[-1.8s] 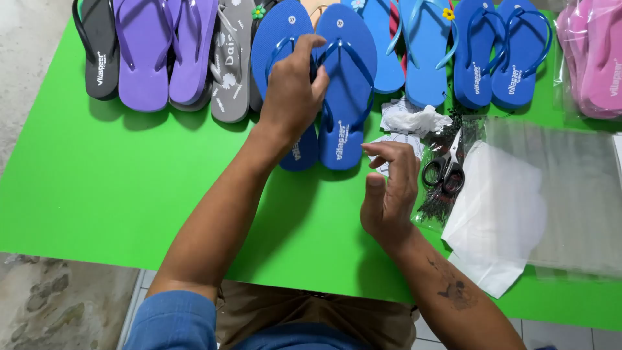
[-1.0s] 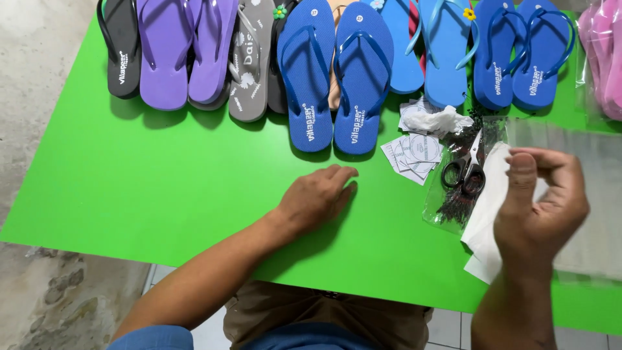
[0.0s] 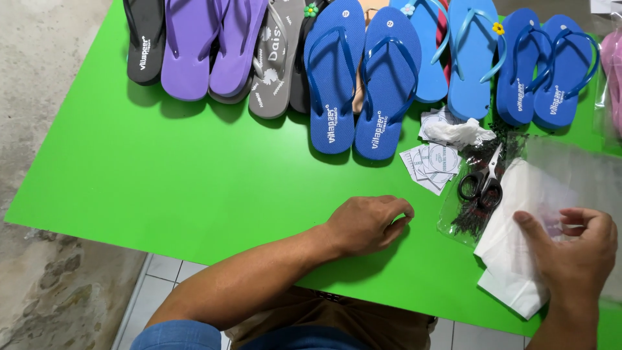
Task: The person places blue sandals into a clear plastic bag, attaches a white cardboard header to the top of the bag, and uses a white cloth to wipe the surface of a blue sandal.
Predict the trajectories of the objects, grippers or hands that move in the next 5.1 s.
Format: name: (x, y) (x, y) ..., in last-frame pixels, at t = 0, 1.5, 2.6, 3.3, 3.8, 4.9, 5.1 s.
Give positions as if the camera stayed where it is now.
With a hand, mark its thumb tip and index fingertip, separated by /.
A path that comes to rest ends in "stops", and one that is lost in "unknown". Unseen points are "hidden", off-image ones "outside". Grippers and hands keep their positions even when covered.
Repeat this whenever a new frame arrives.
blue flip-flop sandal: (333, 76) (333, 76) (333, 76) (333, 76) (333, 76) (407, 55) (411, 67)
blue flip-flop sandal: (388, 84) (388, 84) (388, 84) (388, 84) (388, 84) (466, 77) (470, 86)
clear plastic bag with white header: (569, 204) (490, 246) (306, 205) (303, 208) (325, 216) stops
left hand: (405, 222)/(408, 214) (388, 228)/(390, 229) (335, 207)/(329, 166) (252, 156)/(227, 120) (335, 111)/(297, 110) (398, 123)/(375, 94) (408, 148)/(395, 126)
right hand: (520, 214)/(569, 216) (564, 245)/(556, 257) (351, 232)/(374, 178) (341, 253)/(347, 201) (391, 118)/(423, 106) (457, 113)/(450, 112) (456, 125)/(447, 127)

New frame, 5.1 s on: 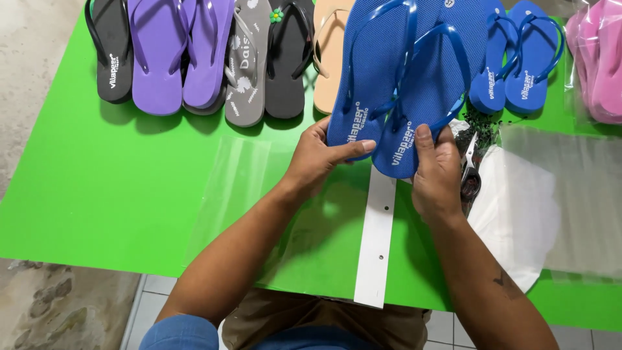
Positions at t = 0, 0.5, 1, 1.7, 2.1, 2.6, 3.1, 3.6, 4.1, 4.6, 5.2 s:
blue flip-flop sandal: (373, 68) (367, 73) (363, 71) (368, 72) (368, 70) (415, 111) (409, 141) (426, 150) (532, 142) (524, 144) (488, 153)
blue flip-flop sandal: (433, 82) (424, 84) (430, 86) (433, 84) (431, 84) (433, 174) (415, 204) (432, 214) (519, 212) (505, 210) (481, 225)
clear plastic bag with white header: (296, 224) (296, 224) (296, 224) (296, 224) (296, 224) (296, 224) (296, 224) (296, 224) (294, 225) (292, 224) (280, 220)
left hand: (379, 148)/(365, 126) (378, 157)/(362, 145) (383, 153)/(363, 145) (384, 156)/(366, 147) (383, 156)/(366, 145) (352, 192)/(353, 168) (335, 206)/(344, 182) (358, 203)/(363, 185) (411, 251)/(367, 221) (397, 238)/(374, 190) (369, 213)/(354, 174)
right hand: (422, 122)/(415, 124) (418, 126)/(411, 130) (421, 125)/(416, 125) (426, 125)/(419, 125) (421, 125)/(416, 124) (529, 101)/(497, 103) (466, 139)/(457, 145) (482, 153)/(476, 154) (603, 172)/(598, 150) (587, 171)/(595, 154) (554, 174)/(541, 169)

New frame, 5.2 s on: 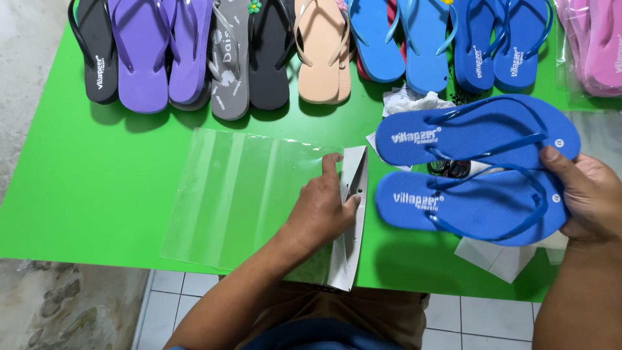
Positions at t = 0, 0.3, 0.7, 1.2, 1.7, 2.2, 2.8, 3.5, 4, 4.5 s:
blue flip-flop sandal: (478, 132) (445, 162) (449, 153) (442, 148) (388, 165) (367, 175) (367, 170) (354, 173) (361, 169) (318, 159)
blue flip-flop sandal: (473, 206) (462, 231) (464, 214) (435, 216) (383, 232) (363, 237) (366, 229) (365, 238) (348, 234) (347, 236)
clear plastic bag with white header: (264, 206) (263, 206) (268, 206) (267, 199) (260, 195) (255, 192) (262, 187) (249, 198) (252, 187) (250, 190)
left hand: (358, 198)/(342, 160) (352, 189)/(341, 152) (352, 189)/(348, 145) (337, 180)/(340, 136) (345, 179)/(351, 134) (344, 176)/(341, 133) (343, 231)/(322, 177) (374, 208)/(344, 162) (340, 161)/(340, 96) (353, 171)/(354, 111)
right hand: (545, 150)/(533, 146) (506, 163)/(493, 161) (501, 151)/(494, 152) (489, 158)/(491, 146) (430, 184)/(428, 175) (416, 182)/(406, 183) (422, 191)/(408, 178) (406, 194)/(400, 175) (395, 195)/(396, 186) (374, 188)/(374, 182)

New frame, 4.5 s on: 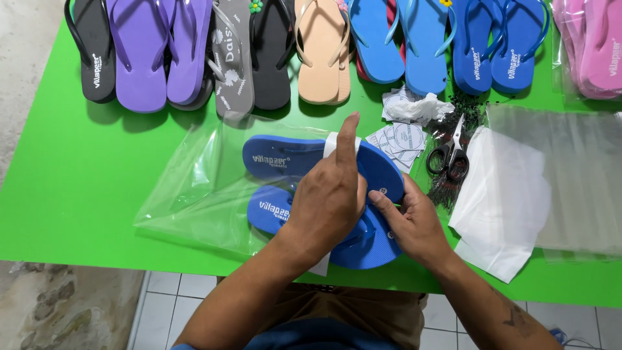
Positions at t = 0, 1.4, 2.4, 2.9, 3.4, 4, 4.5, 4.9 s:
blue flip-flop sandal: (316, 160) (317, 165) (305, 160) (294, 159) (291, 153) (293, 153) (286, 153) (283, 153)
blue flip-flop sandal: (345, 238) (295, 223) (297, 216) (291, 218) (295, 209) stops
clear plastic bag with white header: (248, 192) (257, 202) (287, 197) (297, 196) (301, 189) stops
left hand: (351, 173)/(353, 113) (371, 183)/(364, 127) (389, 256)/(399, 217) (405, 259)/(413, 210) (217, 131)/(205, 138) (215, 130)/(210, 134) stops
right hand: (371, 189)/(372, 184) (381, 205)/(374, 200) (357, 191)/(379, 206) (345, 180)/(374, 188) (348, 162)/(355, 145) (370, 174)/(365, 146) (362, 173)/(363, 148) (378, 204)/(366, 189)

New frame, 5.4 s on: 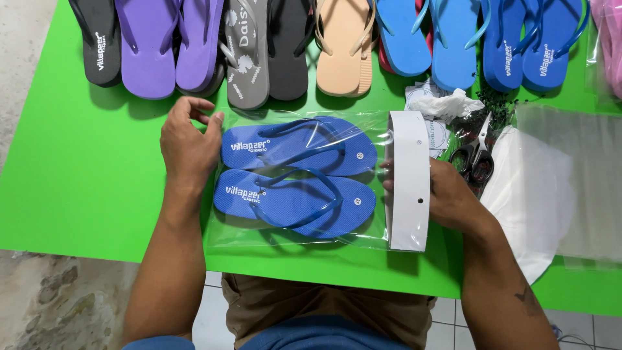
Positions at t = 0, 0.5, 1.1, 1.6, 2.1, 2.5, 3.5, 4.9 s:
blue flip-flop sandal: (299, 146) (312, 156) (301, 163) (293, 155) stops
blue flip-flop sandal: (294, 203) (312, 229) (297, 221) (274, 211) stops
clear plastic bag with white header: (319, 181) (326, 196) (321, 193) (317, 188) (308, 187) (308, 187) (308, 187) (314, 186)
small square paper label: hidden hidden hidden hidden (428, 134) (472, 113) (427, 137) (351, 181)
left hand: (218, 116)/(211, 110) (335, 204)/(344, 195) (267, 135)/(259, 140) (307, 124)/(297, 109) (409, 138)/(401, 121) (405, 132)/(404, 122) (407, 142)/(406, 142) (322, 198)/(297, 165)
right hand: (384, 190)/(385, 175) (382, 185)/(388, 174) (370, 178)/(375, 163) (445, 130)/(447, 123) (428, 138)/(451, 132) (481, 115)/(476, 145) (431, 137)/(437, 139) (382, 147)/(376, 172)

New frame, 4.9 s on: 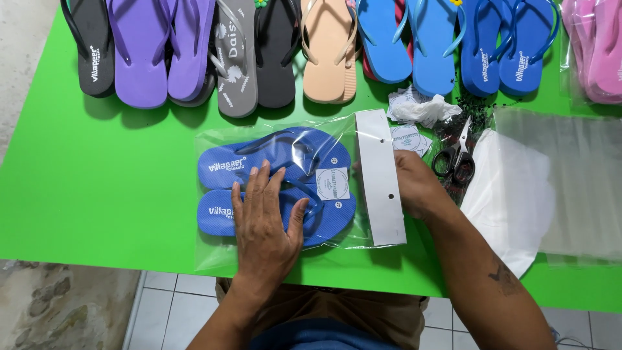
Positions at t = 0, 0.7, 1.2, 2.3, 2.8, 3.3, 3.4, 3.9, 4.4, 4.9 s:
blue flip-flop sandal: (274, 157) (274, 157) (291, 160) (278, 174) (298, 175) (304, 200) (308, 204) (309, 199) (308, 206) (304, 199)
blue flip-flop sandal: (296, 218) (296, 218) (282, 218) (291, 228) (299, 230) (360, 221) (367, 222) (369, 214) (370, 219) (368, 211)
clear plastic bag with white header: (299, 190) (304, 191) (306, 191) (305, 197) (310, 199) (340, 197) (345, 198) (346, 195) (345, 198) (342, 191)
small square paper label: (332, 184) (332, 184) (337, 185) (338, 186) (343, 185) (352, 154) (354, 155) (355, 152) (355, 157) (349, 151)
left hand: (307, 201)/(282, 170) (316, 210)/(276, 172) (279, 126)/(284, 117) (226, 140)/(218, 137) (343, 119)/(329, 112) (302, 106)/(302, 119) (306, 106)/(302, 119) (309, 103)/(310, 116) (317, 117)/(315, 137) (312, 108)/(314, 131)
right hand: (365, 152)/(362, 176) (377, 166)/(395, 135) (384, 135)/(381, 139) (376, 146)/(376, 139) (385, 172)/(383, 177) (409, 130)/(413, 123) (413, 124)/(415, 120) (412, 107)/(408, 115) (414, 117)/(406, 133) (429, 114)/(407, 129)

